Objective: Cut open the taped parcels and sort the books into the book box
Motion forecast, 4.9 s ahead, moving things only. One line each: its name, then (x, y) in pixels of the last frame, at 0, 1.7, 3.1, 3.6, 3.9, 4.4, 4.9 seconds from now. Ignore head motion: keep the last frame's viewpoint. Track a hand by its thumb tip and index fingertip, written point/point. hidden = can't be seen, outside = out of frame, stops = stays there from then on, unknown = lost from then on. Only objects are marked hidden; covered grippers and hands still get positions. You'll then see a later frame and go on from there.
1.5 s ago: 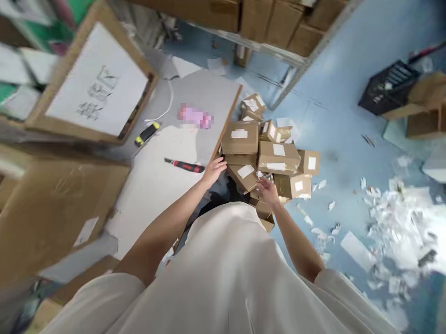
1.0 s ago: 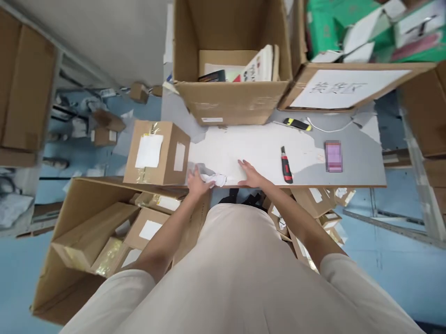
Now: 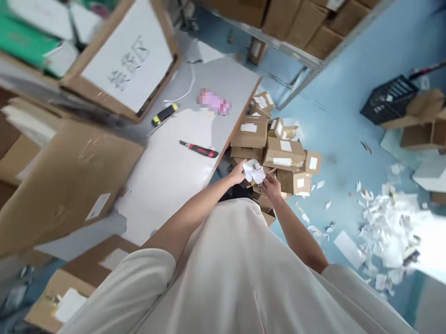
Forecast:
taped cardboard parcel with white labels: (78, 286) (114, 266) (154, 192) (156, 192) (160, 191) (150, 198) (152, 195)
right hand: (262, 177)/(264, 173) (134, 235)/(127, 222) (169, 163)/(178, 166) (162, 164)/(173, 167) (192, 172)/(184, 162) (168, 169)/(176, 170) unknown

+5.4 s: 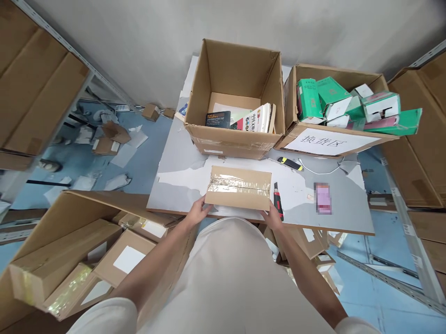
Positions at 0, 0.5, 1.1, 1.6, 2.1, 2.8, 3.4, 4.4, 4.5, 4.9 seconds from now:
taped cardboard parcel with white labels: (239, 188) (239, 191) (238, 189) (238, 187) (241, 176) stops
red and black utility knife: (278, 201) (278, 201) (278, 201) (278, 201) (278, 201) (289, 165) (231, 172) (272, 179) (286, 185) (298, 191)
left hand: (212, 206)/(213, 194) (213, 179)/(215, 186) (210, 198)/(211, 189) (211, 200)/(212, 197) (218, 178)/(215, 177) (227, 190)/(228, 181) (226, 189)/(228, 181) (229, 191)/(229, 182) stops
right hand: (259, 210)/(261, 196) (267, 189)/(266, 189) (266, 205)/(266, 193) (264, 206)/(262, 204) (271, 177)/(267, 184) (288, 177)/(298, 160) (243, 175)/(224, 172) (284, 183)/(265, 179) (300, 189)/(278, 182) (307, 201)/(296, 186)

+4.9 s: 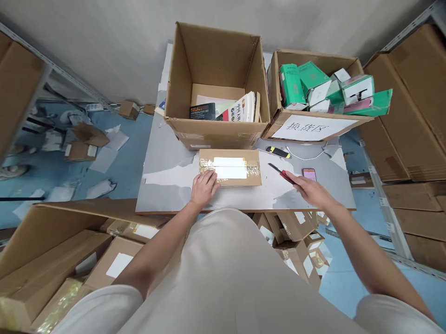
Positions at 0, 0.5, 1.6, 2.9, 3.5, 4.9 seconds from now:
taped cardboard parcel with white labels: (230, 167) (229, 167) (231, 168) (223, 179) (226, 180) (218, 174)
red and black utility knife: (286, 177) (275, 175) (279, 196) (238, 202) (245, 207) (247, 188)
left hand: (220, 185)/(219, 175) (227, 189)/(217, 157) (228, 189)/(219, 157) (204, 178)/(202, 169) (200, 161)/(203, 158) (216, 196)/(207, 168)
right hand: (295, 186)/(284, 173) (270, 180)/(271, 168) (282, 205)/(279, 190) (251, 196)/(253, 192) (258, 202)/(258, 198) (260, 192)/(261, 178)

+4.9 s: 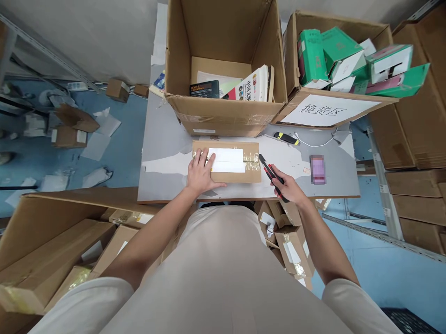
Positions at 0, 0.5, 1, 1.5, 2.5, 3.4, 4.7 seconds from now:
taped cardboard parcel with white labels: (226, 161) (227, 161) (228, 162) (227, 159) (228, 160) (233, 170) (233, 165)
red and black utility knife: (273, 177) (281, 185) (283, 190) (276, 173) (274, 178) (273, 175) (224, 163)
left hand: (225, 185)/(214, 154) (225, 184)/(214, 154) (227, 185)/(215, 155) (227, 182)/(215, 154) (211, 186)/(189, 158) (200, 175)/(203, 171) (220, 185)/(222, 177)
right hand: (273, 181)/(273, 166) (278, 187)/(275, 172) (280, 195)/(276, 178) (275, 177)/(276, 161) (264, 183)/(268, 177) (267, 179)/(268, 176) (233, 169)/(217, 162)

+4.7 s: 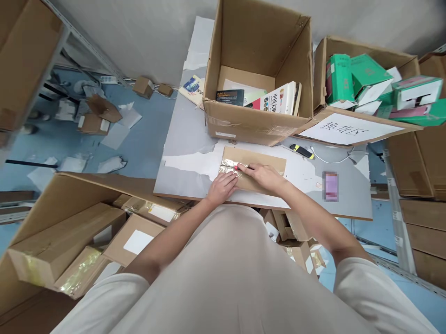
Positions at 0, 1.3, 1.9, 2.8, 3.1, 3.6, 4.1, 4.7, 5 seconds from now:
red and black utility knife: (245, 168) (303, 193) (297, 192) (308, 214) (298, 196) (283, 163) (283, 208) (294, 169) (295, 183)
left hand: (237, 188)/(240, 181) (246, 195)/(245, 169) (249, 191)/(244, 162) (251, 193)/(247, 161) (239, 163)/(234, 148) (227, 189)/(223, 188) (238, 151)/(234, 135) (219, 179)/(213, 175) (238, 189)/(233, 161)
right hand: (253, 175)/(237, 166) (304, 197)/(304, 184) (294, 198)/(291, 184) (306, 223)/(307, 208) (293, 197)/(291, 193) (279, 162)/(276, 158) (281, 207)/(278, 203) (288, 171)/(288, 167) (289, 183)/(294, 170)

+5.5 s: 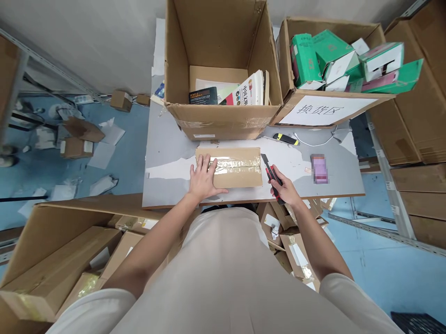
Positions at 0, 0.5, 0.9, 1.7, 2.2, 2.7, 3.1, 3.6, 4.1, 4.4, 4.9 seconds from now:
red and black utility knife: (272, 177) (269, 177) (270, 176) (278, 180) (264, 179) (245, 195) stops
left hand: (227, 189)/(216, 160) (227, 189)/(216, 160) (228, 189)/(215, 159) (227, 189)/(215, 160) (223, 193)/(223, 179) (224, 197)/(223, 179) (224, 201)/(223, 181) (219, 188)/(214, 169) (212, 195)/(211, 178) (217, 196)/(212, 185) (216, 162)/(222, 149)
right hand: (269, 182)/(272, 166) (270, 183)/(273, 167) (274, 185)/(271, 166) (281, 186)/(282, 170) (268, 170)/(274, 156) (246, 158)/(236, 150) (238, 140)/(241, 143) (239, 158)/(237, 160) (250, 192)/(246, 186) (252, 190)/(249, 190) (258, 188)/(252, 184)

